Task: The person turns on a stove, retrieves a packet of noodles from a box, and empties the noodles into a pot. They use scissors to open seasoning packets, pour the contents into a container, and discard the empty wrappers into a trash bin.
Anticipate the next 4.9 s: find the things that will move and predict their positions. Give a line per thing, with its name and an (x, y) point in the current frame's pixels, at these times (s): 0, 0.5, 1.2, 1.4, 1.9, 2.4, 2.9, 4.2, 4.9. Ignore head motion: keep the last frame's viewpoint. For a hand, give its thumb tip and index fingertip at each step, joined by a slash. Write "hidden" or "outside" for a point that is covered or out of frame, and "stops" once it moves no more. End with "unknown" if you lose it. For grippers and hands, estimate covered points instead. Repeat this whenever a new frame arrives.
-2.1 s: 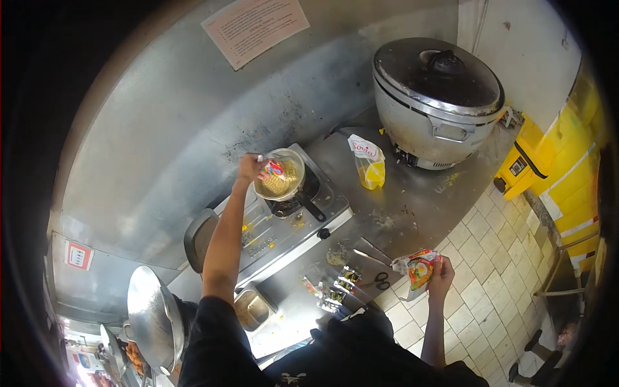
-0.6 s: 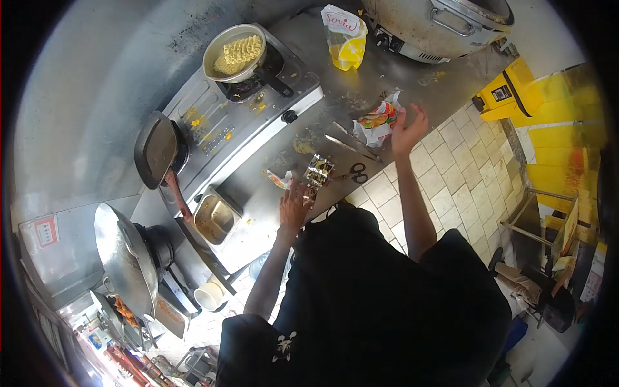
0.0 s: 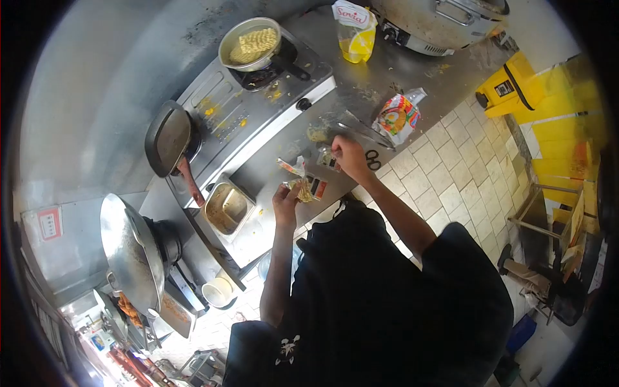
silver foil seasoning packets: (301, 189) (286, 220) (283, 243) (283, 244) (312, 259) (316, 247) (328, 254) (328, 257) (296, 249)
black-handled scissors: (371, 161) (371, 161) (371, 161) (371, 161) (371, 161) (371, 161) (371, 161) (371, 161) (353, 166)
left hand: (298, 184)/(295, 184) (288, 193)/(292, 183) (298, 203)/(293, 194) (301, 202)/(295, 193) (293, 199)/(305, 191) (297, 195)/(303, 186) (313, 205)/(316, 187) (297, 200)/(320, 197) (290, 199)/(303, 201)
right hand: (332, 153)/(335, 147) (319, 196)/(324, 178) (312, 208)/(330, 196) (315, 209)/(324, 202) (327, 223)/(325, 215) (313, 210)/(316, 204) (327, 209)/(327, 207) (339, 208)/(341, 203) (356, 170)/(358, 170)

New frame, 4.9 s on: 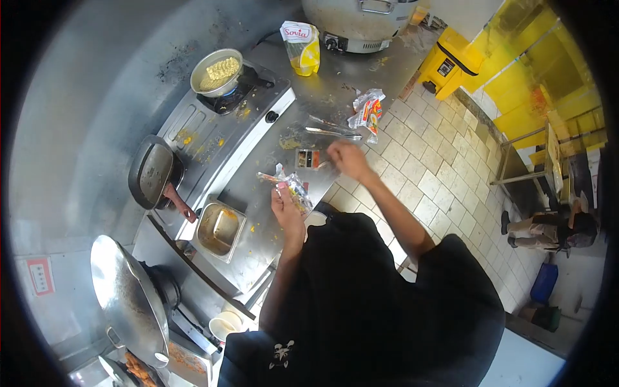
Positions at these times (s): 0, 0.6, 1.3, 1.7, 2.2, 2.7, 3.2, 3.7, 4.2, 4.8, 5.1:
silver foil seasoning packets: (298, 193) (280, 194) (292, 165) (305, 156) (324, 134) (309, 123) (208, 237) (207, 228) (210, 220) (218, 205) (219, 220)
black-handled scissors: (329, 162) (352, 164) (338, 203) (335, 188) (337, 159) (323, 146) (226, 240) (216, 234) (212, 232) (225, 216) (243, 199)
left hand: (280, 185)/(291, 186) (260, 188)/(272, 188) (276, 161)/(283, 160) (288, 151)/(295, 151) (311, 128)/(317, 134) (296, 119)/(303, 122) (196, 243)/(204, 240) (196, 232)/(201, 229) (198, 225)/(206, 222) (208, 203)/(213, 202) (207, 214)/(206, 218)
right hand: (332, 153)/(333, 154) (358, 169)/(358, 164) (333, 218)/(348, 211) (328, 195)/(343, 197) (334, 159)/(346, 171) (318, 146)/(333, 152) (223, 250)/(240, 241) (209, 243)/(230, 239) (205, 240)/(226, 236) (217, 217)/(232, 220) (236, 195)/(249, 203)

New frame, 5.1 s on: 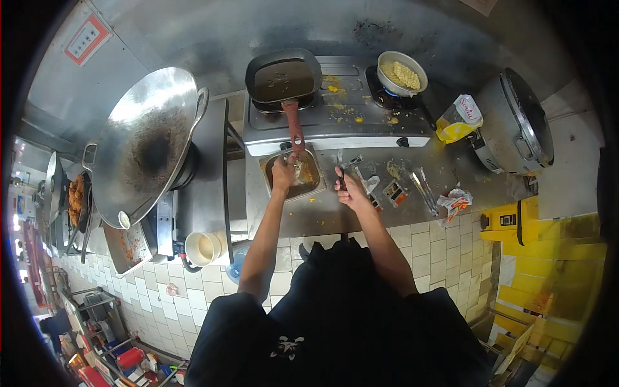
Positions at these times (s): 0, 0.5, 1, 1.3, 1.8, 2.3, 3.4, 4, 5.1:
black-handled scissors: (341, 176) (335, 190) stops
left hand: (293, 154)/(285, 155) (303, 165)/(293, 157) (306, 172)/(293, 166) (301, 173)/(292, 163) (294, 170)/(290, 167) (298, 173)/(295, 171) (286, 176)/(284, 174) (289, 176)/(285, 171) (285, 173)/(283, 168)
right hand: (339, 168)/(341, 182) (334, 178)/(342, 175) (302, 168)/(302, 164) (305, 164)/(306, 162) (305, 164)/(306, 161) (303, 171)/(301, 164) (297, 169)/(297, 168) stops

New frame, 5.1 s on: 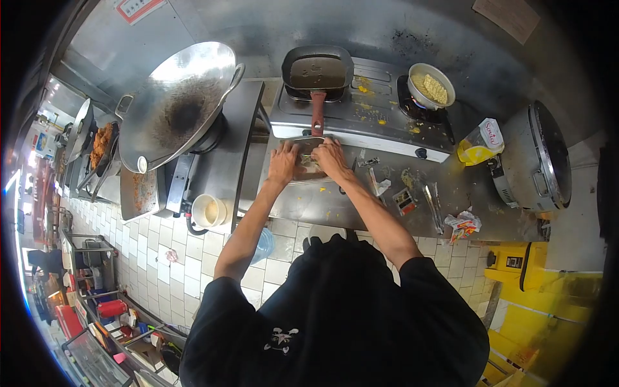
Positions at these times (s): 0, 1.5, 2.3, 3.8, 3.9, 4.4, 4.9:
silver foil seasoning packets: (306, 158) (309, 155) (307, 155) (360, 166) stops
clear sachets of orange and dark sauce: (404, 201) (404, 201) (404, 201) (404, 201) (404, 201) (364, 208) (371, 205)
left hand: (301, 156)/(300, 151) (301, 158)/(302, 155) (301, 157)/(301, 156) (383, 210)/(382, 197) (375, 212)/(374, 197) (363, 202)/(364, 203) (366, 198)/(368, 199)
right hand: (315, 156)/(315, 157) (318, 155)/(317, 156) (320, 155)/(319, 157) (489, 286)/(480, 280) (504, 243)/(496, 240) (400, 210)/(409, 204) (376, 199)/(380, 196)

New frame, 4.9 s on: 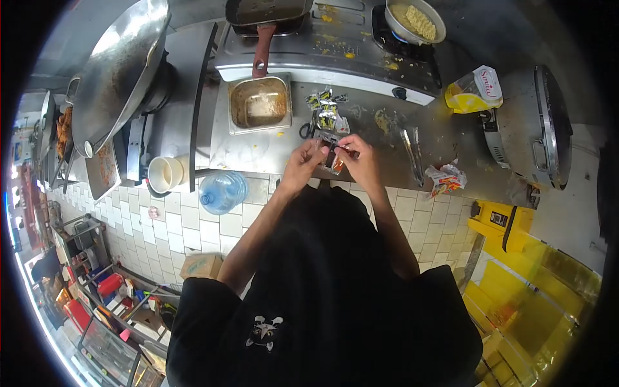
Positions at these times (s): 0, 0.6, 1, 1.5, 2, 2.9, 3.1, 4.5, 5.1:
clear sachets of orange and dark sauce: (332, 155) (325, 151) (468, 146) (427, 202) (332, 166) (295, 156) (553, 126) (285, 148) (305, 157)
left hand: (324, 148)/(327, 149) (318, 145)/(316, 152) (296, 137)/(304, 132) (304, 144)/(311, 136) (263, 226)/(275, 179) (234, 180)/(244, 167) (221, 211)/(204, 157) (261, 133)/(271, 143) (281, 142)/(282, 148)
right hand: (337, 149)/(342, 144) (329, 146)/(331, 145) (457, 145)/(455, 142) (483, 191)/(491, 173) (359, 160)/(359, 148) (315, 137)/(320, 125) (520, 133)/(517, 91) (299, 129)/(289, 122) (303, 139)/(306, 136)

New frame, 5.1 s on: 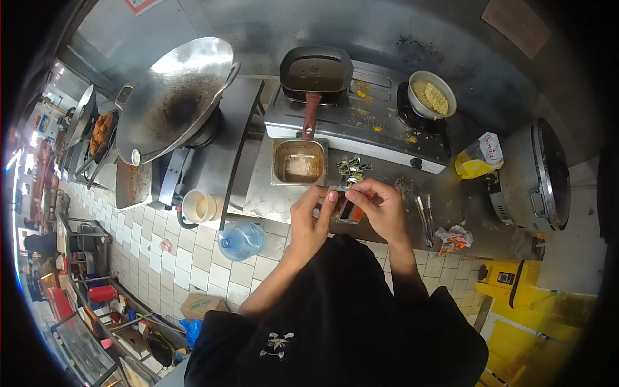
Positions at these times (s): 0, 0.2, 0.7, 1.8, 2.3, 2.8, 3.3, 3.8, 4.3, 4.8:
clear sachets of orange and dark sauce: (347, 207) (347, 211) (355, 206) (357, 209) (289, 197) (275, 202) (292, 186) (302, 179) (314, 186) (319, 188)
black-handled scissors: hidden hidden hidden hidden (341, 190) (348, 203) (371, 198) (370, 199) (365, 196) (366, 195)
left hand: (332, 192)/(331, 198) (332, 192)/(331, 200) (342, 191)/(341, 198) (342, 193)/(342, 190) (269, 190)/(271, 192) (251, 196)/(253, 198) (266, 172)/(267, 177) (278, 161)/(277, 164) (289, 166)/(289, 168) (295, 168)/(294, 171)
right hand: (349, 192)/(350, 191) (350, 192)/(351, 190) (363, 198)/(363, 193) (367, 197)/(370, 195) (344, 183)/(351, 187) (345, 209)/(354, 209) (369, 215)/(367, 211) (377, 228)/(390, 203) (373, 226)/(389, 197) (378, 228)/(398, 196)

